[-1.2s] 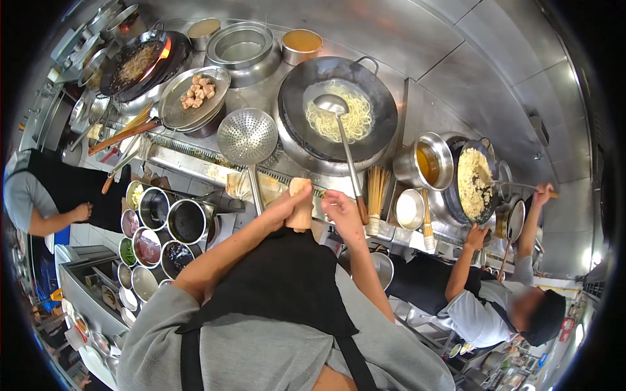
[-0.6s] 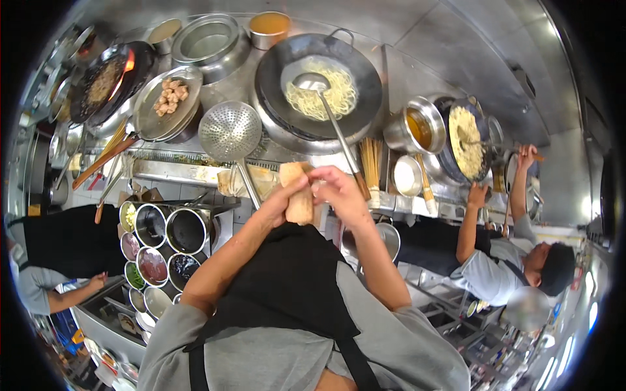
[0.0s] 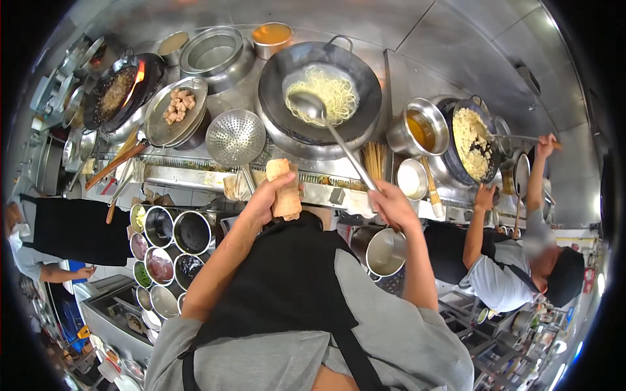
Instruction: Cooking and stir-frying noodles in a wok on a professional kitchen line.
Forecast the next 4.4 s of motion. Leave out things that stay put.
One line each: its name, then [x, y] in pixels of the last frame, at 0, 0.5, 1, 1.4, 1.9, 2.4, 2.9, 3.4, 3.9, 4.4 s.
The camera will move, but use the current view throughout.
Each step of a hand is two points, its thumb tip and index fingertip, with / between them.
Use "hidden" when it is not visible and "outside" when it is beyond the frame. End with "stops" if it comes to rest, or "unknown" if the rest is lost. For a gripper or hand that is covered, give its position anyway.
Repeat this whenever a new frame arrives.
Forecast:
peach folded cloth: [284, 190] [301, 144] [303, 143] [295, 171] [280, 186] [301, 141] [288, 183] [258, 214] [257, 207] [282, 183]
long steel ladle: [337, 139] [376, 126] [359, 125] [336, 130] [336, 130] [359, 124] [391, 88] [355, 84] [317, 37] [368, 28]
large black wok: [320, 94] [326, 92] [328, 93] [330, 94] [330, 94] [325, 96] [316, 123] [287, 154] [272, 131] [312, 107]
left hand: [292, 173]/[297, 174] [294, 124]/[304, 134] [305, 134]/[306, 135] [296, 156]/[305, 161] [277, 166]/[287, 171] [301, 131]/[304, 133] [290, 171]/[295, 176] [258, 204]/[264, 209] [255, 196]/[261, 201] [283, 171]/[289, 178]
right hand: [370, 192]/[366, 189] [367, 158]/[367, 163] [356, 151]/[361, 149] [339, 214]/[333, 212] [339, 235]/[340, 224] [364, 178]/[364, 170] [432, 127]/[431, 124] [420, 114]/[420, 112] [365, 35]/[355, 20] [445, 47]/[435, 29]

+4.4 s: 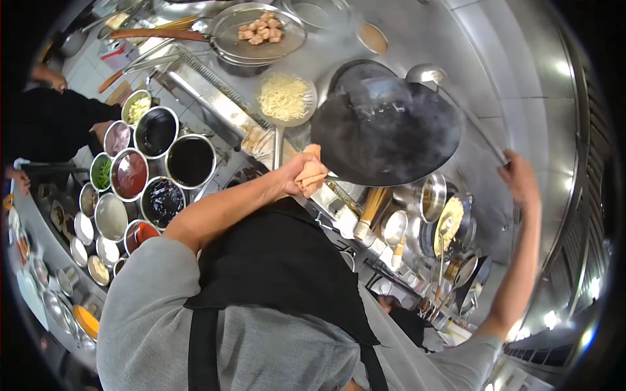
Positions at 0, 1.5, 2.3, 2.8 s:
peach folded cloth: [311, 170] [202, 282] [205, 238] [178, 261]
long steel ladle: [463, 111] [339, 34] [322, 142] hidden
large black wok: [385, 132] [384, 118] stops
left hand: [319, 160]/[320, 170] [202, 272]/[198, 265] [214, 243]/[205, 233] [182, 267]/[178, 261]
right hand: [501, 170]/[504, 154] [348, 53]/[349, 54] [326, 161]/[332, 166] [303, 159]/[305, 164]

